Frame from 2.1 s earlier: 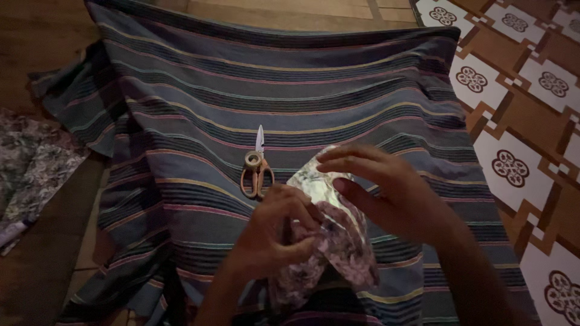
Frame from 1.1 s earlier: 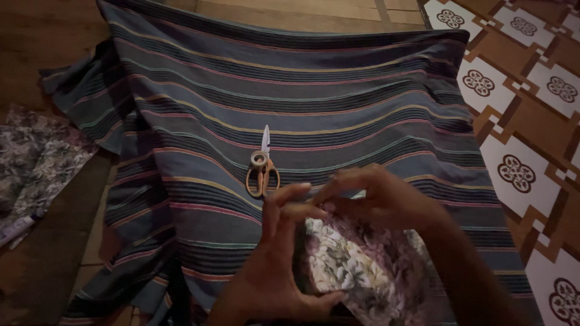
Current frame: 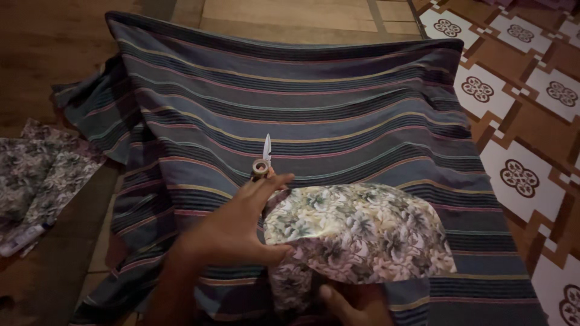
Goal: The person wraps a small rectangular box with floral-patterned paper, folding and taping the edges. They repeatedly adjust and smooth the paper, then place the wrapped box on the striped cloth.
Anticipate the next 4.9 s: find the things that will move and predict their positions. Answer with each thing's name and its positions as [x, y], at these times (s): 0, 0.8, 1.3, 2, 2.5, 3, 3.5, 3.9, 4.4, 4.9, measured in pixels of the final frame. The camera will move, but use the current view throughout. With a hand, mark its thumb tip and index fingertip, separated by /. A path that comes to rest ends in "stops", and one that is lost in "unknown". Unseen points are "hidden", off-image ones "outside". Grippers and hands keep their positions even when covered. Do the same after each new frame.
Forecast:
phone box partly wrapped in floral paper: [331, 245] [328, 233] [318, 238] [317, 251] [314, 261] [317, 258] [317, 268] [332, 269] [329, 270] [331, 263]
left hand: [288, 255]/[287, 176] [272, 235]/[291, 175] [269, 213]/[264, 192] [263, 231]/[296, 188] [261, 233]/[298, 197] [262, 234]/[296, 199] [270, 242]/[297, 210] [278, 243]/[306, 211] [280, 252]/[309, 218] [299, 246]/[320, 208]
right hand: [329, 294]/[338, 259] [299, 248]/[293, 225] [360, 239]/[341, 214] [340, 229]/[332, 209] [402, 202]/[419, 132] [399, 220]/[368, 215] [365, 307]/[355, 287] [403, 285]/[391, 273] [370, 313]/[361, 296] [378, 306]/[370, 283]

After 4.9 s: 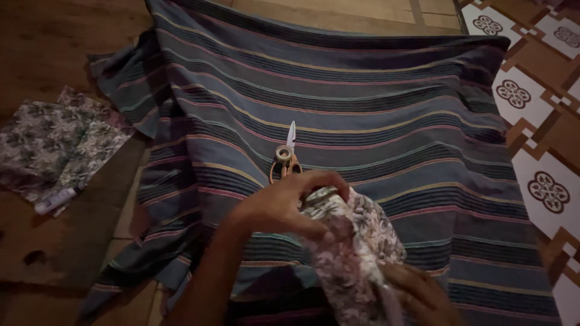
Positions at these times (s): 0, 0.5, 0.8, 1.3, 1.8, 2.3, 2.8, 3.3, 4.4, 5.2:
phone box partly wrapped in floral paper: [353, 258] [371, 253] [376, 257] [377, 257] [378, 256] [374, 249] [363, 202] [329, 167] [330, 169] [333, 175]
left hand: [327, 237]/[347, 201] [357, 245]/[346, 200] [371, 248]/[348, 201] [380, 244]/[348, 202] [375, 233]/[345, 203] [381, 237]/[348, 202] [369, 177]/[335, 156] [322, 158]/[303, 144] [320, 167]/[305, 153] [320, 162]/[301, 154]
right hand: [397, 306]/[389, 282] [442, 279]/[446, 234] [396, 252]/[403, 218] [391, 248]/[396, 236] [387, 249]/[386, 235] [389, 233]/[383, 230] [383, 179]/[382, 176] [333, 159]/[332, 152] [332, 176]/[330, 167] [362, 185]/[358, 175]

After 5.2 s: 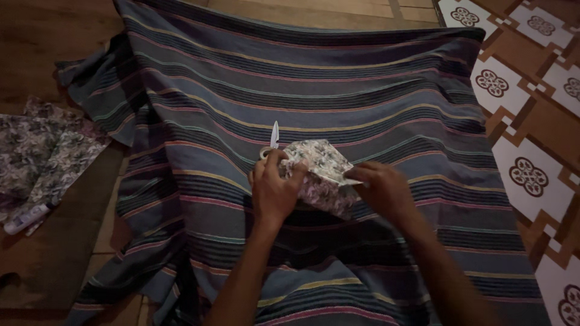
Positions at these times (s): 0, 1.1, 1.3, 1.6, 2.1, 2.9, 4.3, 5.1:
phone box partly wrapped in floral paper: [319, 177] [318, 176] [312, 177] [313, 174] [321, 190] [324, 194] [317, 193] [318, 190]
left hand: [305, 164]/[285, 157] [293, 160]/[278, 158] [281, 158]/[271, 155] [268, 151]/[271, 154] [278, 164]/[282, 158] [295, 182]/[288, 165] [298, 173]/[284, 168] [302, 172]/[283, 167]
right hand: [348, 185]/[343, 175] [350, 185]/[348, 177] [356, 186]/[358, 173] [361, 180]/[362, 157] [367, 189]/[359, 181] [360, 180]/[350, 164] [314, 206]/[310, 183] [317, 200]/[308, 181]

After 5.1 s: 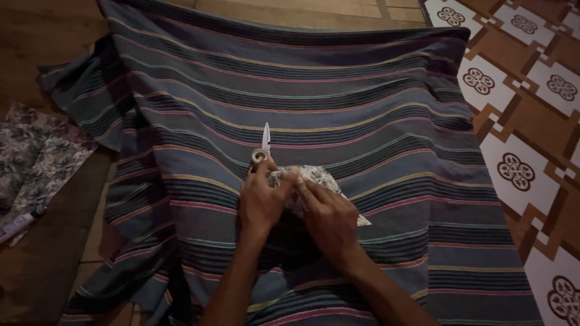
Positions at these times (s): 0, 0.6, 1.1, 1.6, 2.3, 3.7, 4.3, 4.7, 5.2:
phone box partly wrapped in floral paper: [310, 190] [304, 183] [318, 180] [319, 179] [322, 183] [295, 204] [323, 185] [311, 186] [311, 181]
left hand: [294, 172]/[274, 167] [276, 169]/[263, 164] [273, 178]/[269, 158] [293, 183]/[275, 159] [310, 205]/[295, 163] [264, 170]/[274, 166] [298, 183]/[303, 183] [272, 147]/[283, 156] [286, 113]/[286, 135]
right hand: [309, 201]/[299, 181] [309, 207]/[313, 186] [357, 216]/[318, 186] [329, 209]/[321, 197] [343, 203]/[334, 193] [339, 152]/[370, 124] [361, 171]/[371, 164] [360, 144]/[361, 151] [375, 122]/[356, 141]

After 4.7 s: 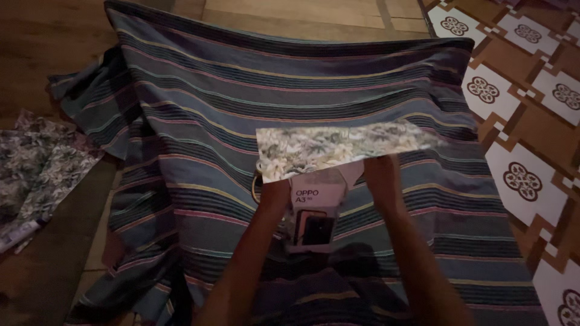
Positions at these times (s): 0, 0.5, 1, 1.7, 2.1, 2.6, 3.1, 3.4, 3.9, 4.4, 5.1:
phone box partly wrapped in floral paper: [315, 195] [315, 191] [315, 188] [317, 191] [318, 192] [311, 201] [319, 224] [321, 226] [327, 233] [324, 235] [317, 225]
left hand: [277, 156]/[288, 165] [290, 124]/[290, 145] [285, 132]/[281, 151] [297, 176]/[280, 153] [280, 183]/[286, 179] [259, 166]/[277, 158] [279, 174]/[292, 178] [274, 178]/[290, 183] [289, 196]/[288, 188] [292, 195]/[287, 187] [287, 182]/[292, 172]
right hand: [365, 153]/[366, 160] [380, 132]/[361, 151] [385, 135]/[367, 149] [370, 162]/[368, 148] [360, 174]/[366, 173] [343, 186]/[346, 182] [356, 197]/[352, 182] [359, 199]/[356, 186] [368, 209]/[360, 187] [395, 168]/[381, 155] [312, 211]/[308, 179]

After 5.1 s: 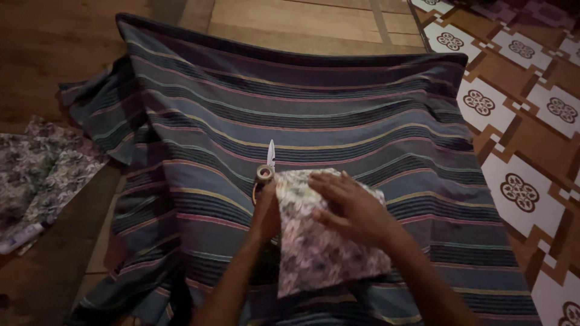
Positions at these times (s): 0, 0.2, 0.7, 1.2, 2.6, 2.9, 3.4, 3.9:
phone box partly wrapped in floral paper: [317, 228] [322, 215] [311, 215] [309, 217] [307, 222] stops
left hand: [289, 186]/[293, 176] [306, 176]/[292, 165] [309, 183]/[285, 175] [287, 184]/[281, 175] [293, 194]/[294, 179] [298, 192]/[293, 180] [297, 190]/[289, 185] [300, 184]/[295, 184]
right hand: [313, 213]/[309, 183] [334, 164]/[318, 165] [340, 165]/[308, 172] [330, 164]/[309, 176] [307, 195]/[312, 180] [308, 189]/[311, 184] [306, 187]/[312, 182] [310, 184]/[311, 182]

